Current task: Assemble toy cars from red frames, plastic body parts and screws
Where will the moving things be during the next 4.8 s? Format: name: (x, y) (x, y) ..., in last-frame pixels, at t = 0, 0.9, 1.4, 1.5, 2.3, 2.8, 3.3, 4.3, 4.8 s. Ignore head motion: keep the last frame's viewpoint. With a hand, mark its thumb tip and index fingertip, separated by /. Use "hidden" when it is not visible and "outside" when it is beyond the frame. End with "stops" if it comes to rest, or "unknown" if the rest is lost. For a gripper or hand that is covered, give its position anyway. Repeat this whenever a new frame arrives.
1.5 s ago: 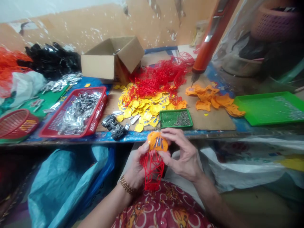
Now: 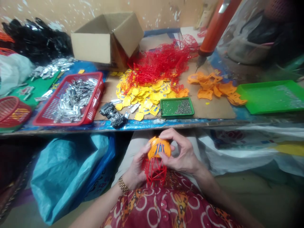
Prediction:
red toy car frame: (156, 171) (156, 151) (157, 151) (157, 151) (158, 153) (158, 152) (157, 153) (148, 153) (150, 149)
orange car hood piece: (159, 148) (162, 141) (162, 144) (162, 144) (162, 143) (162, 143) (161, 142) (150, 132) (151, 133)
left hand: (153, 145)/(162, 143) (164, 155)/(166, 141) (159, 152)/(163, 144) (159, 152)/(163, 145) (158, 152)/(162, 144) (161, 157)/(164, 141) (161, 156)/(165, 141) (146, 134)/(152, 131) unknown
right hand: (161, 152)/(160, 141) (170, 149)/(167, 136) (165, 151)/(163, 138) (165, 150)/(164, 139) (168, 148)/(166, 138) (166, 148)/(166, 139) (166, 147)/(165, 138) (179, 119)/(166, 108) (219, 55)/(229, 46)

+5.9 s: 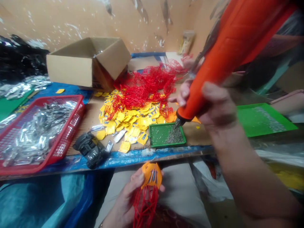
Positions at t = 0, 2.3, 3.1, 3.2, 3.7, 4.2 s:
red toy car frame: (145, 205) (142, 196) (144, 194) (144, 194) (146, 200) (146, 199)
orange car hood piece: (152, 175) (147, 167) (145, 161) (144, 161) (147, 164) (147, 164)
orange electric screwdriver: (228, 51) (185, 92) (193, 123) (195, 128) (192, 139) (185, 142)
left hand: (146, 177)/(155, 168) (140, 164)/(150, 157) (136, 157)/(150, 156) (135, 157)/(150, 156) (136, 161)/(152, 162) (137, 162)/(151, 162)
right hand: (201, 88)/(193, 71) (151, 111)/(162, 106) unknown

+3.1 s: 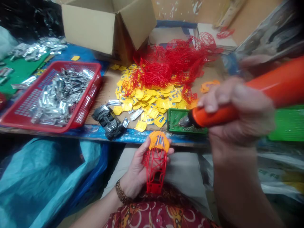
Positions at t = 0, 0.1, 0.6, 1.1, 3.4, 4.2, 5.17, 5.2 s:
red toy car frame: (156, 170) (155, 170) (157, 175) (157, 175) (144, 186) (143, 189) (142, 176) (142, 176)
orange car hood piece: (159, 142) (158, 142) (160, 145) (160, 145) (154, 159) (153, 163) (147, 144) (147, 144)
orange electric screwdriver: (269, 100) (272, 108) (278, 118) (263, 120) (243, 56) stops
yellow car roof piece: hidden hidden hidden hidden hidden (160, 121) (154, 155) (154, 155)
left hand: (151, 136)/(164, 138) (150, 136)/(164, 138) (149, 140)/(166, 143) (150, 141)/(165, 143) (142, 157)/(157, 153) (139, 164)/(163, 171) (142, 151)/(146, 150) (143, 152)/(148, 148)

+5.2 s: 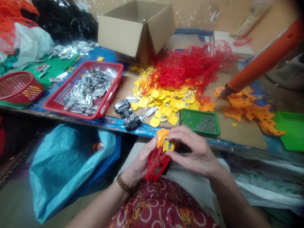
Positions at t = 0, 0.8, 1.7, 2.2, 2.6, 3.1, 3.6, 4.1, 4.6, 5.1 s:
red toy car frame: (157, 163) (158, 158) (161, 160) (161, 159) (162, 160) (160, 160) (163, 149) (172, 153) (169, 149) (168, 148)
orange car hood piece: (162, 136) (163, 133) (167, 132) (166, 131) (167, 132) (165, 131) (166, 131) (179, 139) (183, 137) (182, 136)
yellow car roof piece: (169, 146) (167, 156) (168, 155) (167, 154) (170, 154) (167, 154) (170, 149) (172, 153) (168, 148) (167, 147)
left hand: (159, 142)/(162, 140) (160, 134)/(161, 133) (164, 133)/(166, 131) (162, 132)/(164, 130) (163, 132)/(164, 130) (163, 136)/(165, 130) (171, 152)/(166, 124) (178, 157)/(177, 131) (175, 158)/(168, 134) (174, 156)/(166, 144)
right hand: (169, 150)/(166, 141) (166, 161)/(166, 153) (167, 162)/(167, 153) (166, 162)/(167, 152) (169, 160)/(170, 153) (168, 161)/(168, 156) (172, 162)/(169, 147) (175, 153)/(171, 153) (179, 147)/(172, 143) (179, 150)/(170, 143)

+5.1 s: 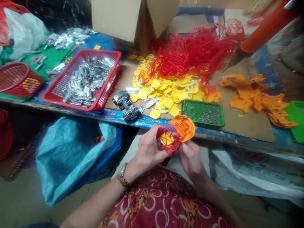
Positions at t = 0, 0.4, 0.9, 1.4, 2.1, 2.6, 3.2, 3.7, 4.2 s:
red toy car frame: (168, 140) (172, 142) (174, 144) (174, 145) (169, 144) (169, 144) (169, 144) (171, 146) (174, 146)
orange car hood piece: (183, 128) (189, 132) (191, 134) (192, 136) (186, 133) (184, 133) (183, 133) (186, 139) (189, 142)
yellow car roof piece: (167, 139) (171, 143) (174, 145) (175, 145) (173, 144) (173, 144) (172, 143) (171, 144) (174, 145)
left hand: (174, 148)/(166, 135) (177, 151)/(172, 135) (180, 156)/(176, 137) (183, 157)/(176, 138) (177, 155)/(174, 137) (179, 155)/(173, 137) (175, 153)/(170, 135) (177, 157)/(172, 127) (177, 153)/(180, 140)
right hand: (179, 142)/(171, 135) (176, 147)/(174, 136) (183, 156)/(179, 146) (182, 153)/(177, 139) (176, 152)/(178, 140) (176, 152)/(178, 141) (174, 151)/(175, 146) (177, 144)/(174, 143) (178, 142)/(178, 147)

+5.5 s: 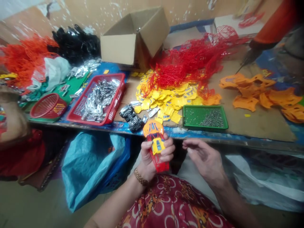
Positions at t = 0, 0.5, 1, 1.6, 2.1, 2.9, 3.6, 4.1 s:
red toy car frame: (159, 154) (160, 150) (161, 145) (161, 148) (165, 142) (166, 142) (167, 142) (170, 144)
orange car hood piece: (153, 129) (156, 126) (158, 123) (161, 125) (164, 119) (165, 119) (165, 120) (167, 121)
orange electric screwdriver: (275, 25) (275, 25) outside (294, 38) outside (299, 57) (289, 61) hidden
yellow car roof piece: (158, 146) (160, 142) (161, 139) (163, 144) (167, 136) (168, 136) (168, 137) (172, 137)
right hand: (187, 148)/(185, 143) outside (254, 22)/(274, 7) (255, 35)/(278, 27) (245, 74)/(250, 59) (218, 81)/(227, 75) (214, 83)/(224, 79) unknown

